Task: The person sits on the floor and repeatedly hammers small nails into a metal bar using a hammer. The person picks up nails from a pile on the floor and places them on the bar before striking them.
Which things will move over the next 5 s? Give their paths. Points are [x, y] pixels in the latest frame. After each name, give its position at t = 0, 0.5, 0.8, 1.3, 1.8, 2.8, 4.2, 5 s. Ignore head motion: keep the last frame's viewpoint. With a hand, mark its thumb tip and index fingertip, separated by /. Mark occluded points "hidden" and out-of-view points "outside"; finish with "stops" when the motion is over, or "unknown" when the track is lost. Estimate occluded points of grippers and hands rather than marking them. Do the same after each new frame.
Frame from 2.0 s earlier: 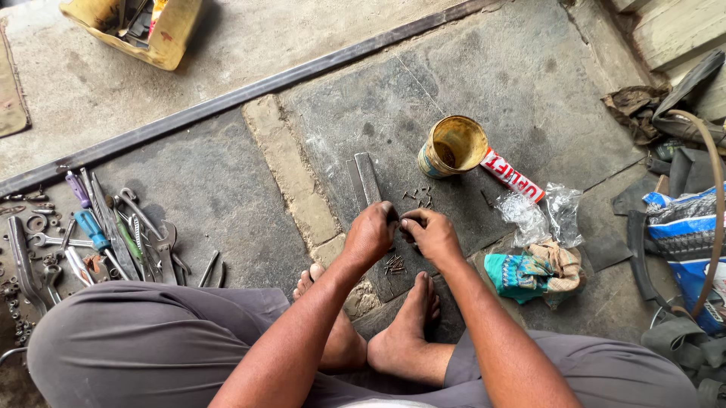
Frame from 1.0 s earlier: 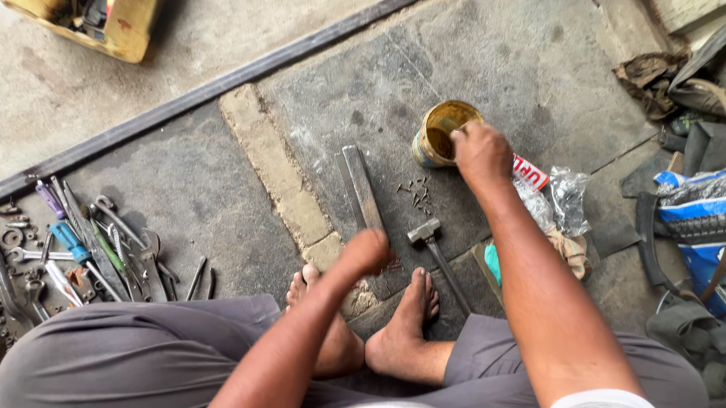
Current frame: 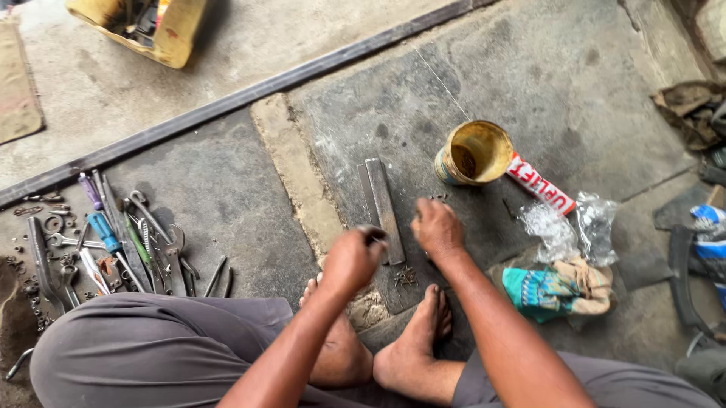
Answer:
small steel hammer: [451, 281] [451, 281] [434, 276] [425, 258] [371, 244] [394, 227] [423, 236] [435, 262]
small nail: hidden [384, 239] [371, 234] [367, 229] [368, 230] [370, 227] [374, 226] hidden
left hand: [384, 242]/[384, 237] [383, 245]/[379, 242] [370, 236]/[366, 236] [360, 231]/[358, 231] [361, 230]/[359, 234] [358, 233]/[359, 235] [358, 225]/[362, 232] [351, 235]/[352, 228]
right hand: [416, 218]/[421, 210] [390, 241]/[391, 232] [438, 269]/[455, 257] [439, 269]/[452, 264] [388, 258]/[402, 242] [396, 249]/[411, 238] [415, 248]/[427, 249] [381, 224]/[380, 218]

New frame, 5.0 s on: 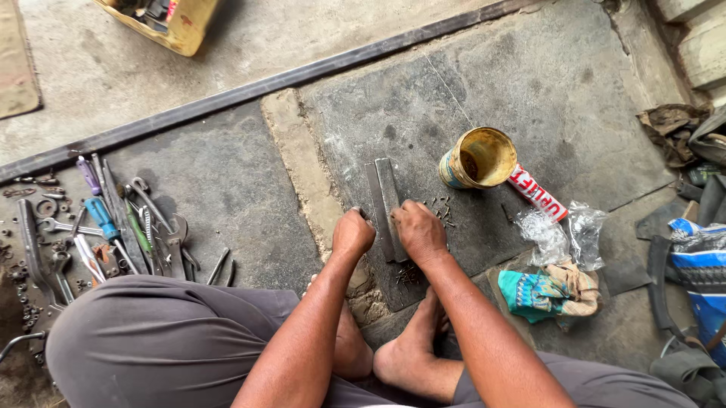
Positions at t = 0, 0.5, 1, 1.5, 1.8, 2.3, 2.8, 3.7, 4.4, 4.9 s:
small steel hammer: [440, 257] [446, 273] [446, 273] [446, 273] [446, 273] [446, 273] [443, 261] [437, 235] [417, 219] [407, 232]
small nail: hidden hidden hidden hidden hidden hidden [413, 231] [391, 221] stops
left hand: [363, 228]/[363, 221] [376, 223]/[371, 223] [403, 233]/[397, 229] [394, 272]/[387, 273] [387, 262]/[381, 262] [410, 257]/[403, 265] [410, 234]/[408, 229] [381, 225]/[380, 225] stops
right hand: [395, 218]/[394, 213] [459, 162]/[469, 161] [407, 225]/[411, 220] [468, 186]/[475, 198] [456, 190]/[461, 185] [440, 216]/[446, 206] [418, 227]/[420, 225] [436, 243]/[442, 240] [414, 247]/[428, 226] [408, 251]/[421, 236]

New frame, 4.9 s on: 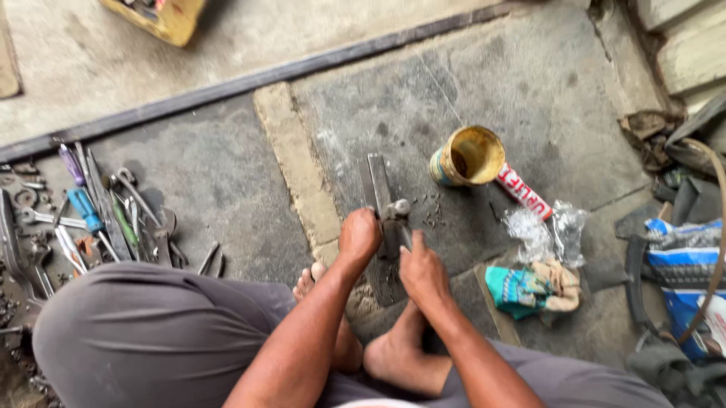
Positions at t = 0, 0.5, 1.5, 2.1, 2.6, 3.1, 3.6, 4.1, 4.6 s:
small steel hammer: [403, 224] [397, 222] [424, 220] [416, 227] [447, 252] [456, 234] stops
left hand: [373, 220]/[372, 222] [373, 215]/[371, 216] [367, 215]/[370, 217] [372, 215]/[372, 218] [358, 222]/[358, 219] [355, 229]/[354, 223] [357, 226]/[358, 220] [370, 256]/[368, 248] [367, 252]/[365, 241]
right hand: [402, 244]/[415, 230] [401, 249]/[413, 229] [416, 239]/[428, 227] [407, 239]/[415, 232] [445, 252]/[449, 245] [396, 213]/[393, 208] [464, 160]/[471, 158] [401, 210]/[410, 200] [401, 205]/[406, 207]

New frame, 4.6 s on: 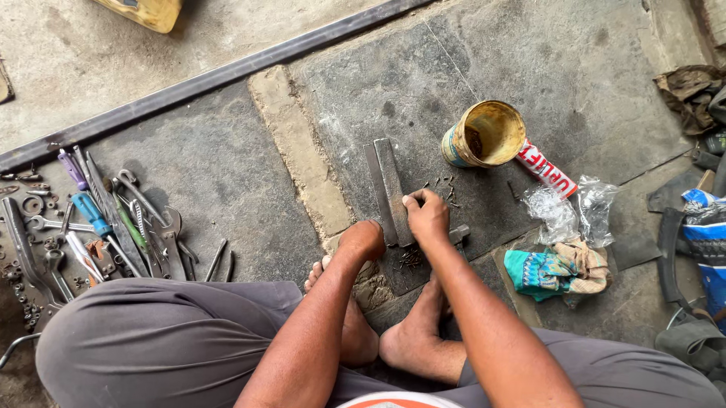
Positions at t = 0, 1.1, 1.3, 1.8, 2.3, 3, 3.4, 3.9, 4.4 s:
small steel hammer: [458, 238] [458, 238] [458, 238] [458, 238] [458, 238] [459, 249] [457, 240] [398, 227] [411, 213]
left hand: [372, 248]/[369, 235] [379, 245]/[376, 243] [383, 235]/[373, 232] [379, 228]/[371, 228] [380, 206]/[375, 208] [387, 212]/[386, 214] [384, 209]/[382, 210] [381, 211]/[377, 210] [380, 207]/[377, 205]
right hand: [405, 197]/[410, 200] [407, 157]/[409, 154] [424, 150]/[431, 147] [477, 180]/[483, 178] [443, 199]/[449, 196] [447, 252]/[469, 237] [456, 249]/[466, 245] [403, 237]/[418, 222] [415, 227]/[429, 211]

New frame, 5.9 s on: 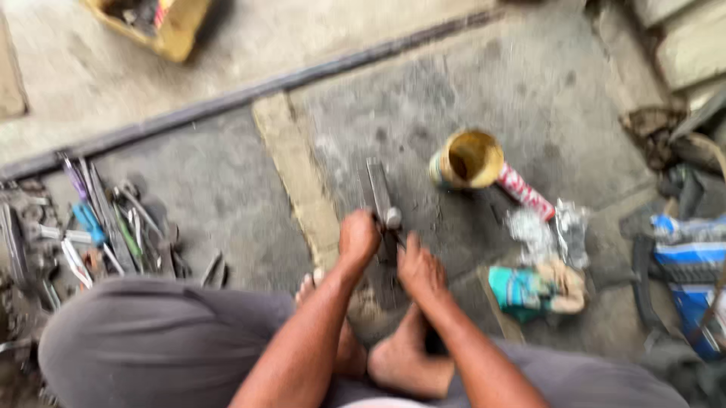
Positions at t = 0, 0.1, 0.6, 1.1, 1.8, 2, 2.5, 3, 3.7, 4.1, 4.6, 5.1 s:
small steel hammer: [396, 229] [401, 223] [398, 230] [452, 247] [456, 251] [458, 252] stops
small nail: hidden [384, 221] [384, 221] [385, 221] [408, 232] [410, 235] hidden hidden hidden hidden hidden hidden
left hand: [377, 223]/[374, 222] [376, 222]/[374, 220] [376, 220]/[374, 220] [375, 222]/[378, 220] [404, 233]/[402, 230] [405, 240]/[406, 232] [356, 238]/[353, 235] [357, 237]/[353, 236] [356, 240]/[353, 239] [355, 238]/[353, 236] [357, 241]/[355, 237] [367, 264]/[361, 257]
right hand: [399, 245]/[412, 235] [403, 239]/[414, 235] [400, 246]/[415, 231] [443, 252]/[447, 262] [412, 235]/[411, 230] [417, 231]/[414, 231] [479, 150]/[489, 152] [440, 186]/[444, 186] [398, 206]/[403, 204] [393, 209]/[400, 205] [475, 142]/[480, 140] [453, 199]/[455, 191]

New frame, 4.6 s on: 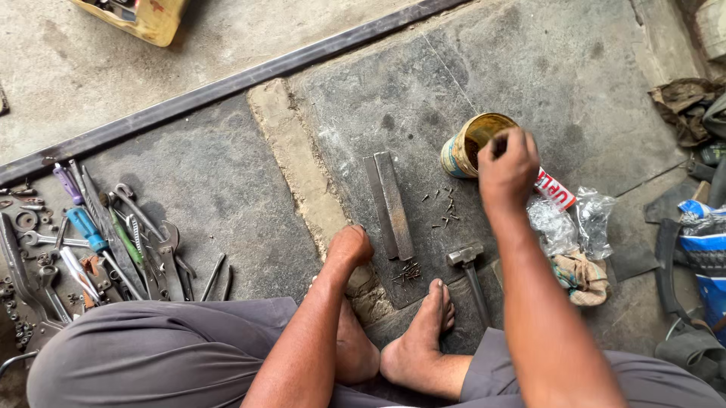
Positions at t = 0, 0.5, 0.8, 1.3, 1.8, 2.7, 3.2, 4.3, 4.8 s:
small steel hammer: [472, 274] [472, 274] [472, 274] [472, 274] [472, 274] [473, 258] [413, 242] [436, 243] [420, 232]
small nail: hidden hidden hidden [415, 231] [410, 239] [398, 221] [391, 224] stops
left hand: [360, 246]/[358, 241] [370, 270]/[365, 262] [367, 240]/[362, 238] [407, 232]/[408, 226] [405, 237]/[402, 238] [392, 225]/[386, 223] [385, 225]/[383, 222] stops
right hand: [489, 143]/[496, 141] [464, 204]/[466, 197] [447, 229]/[453, 217] [426, 228]/[426, 222] [417, 232]/[417, 231] [465, 263]/[478, 261] [411, 255]/[425, 229] [424, 253]/[437, 240] [417, 252]/[430, 237]

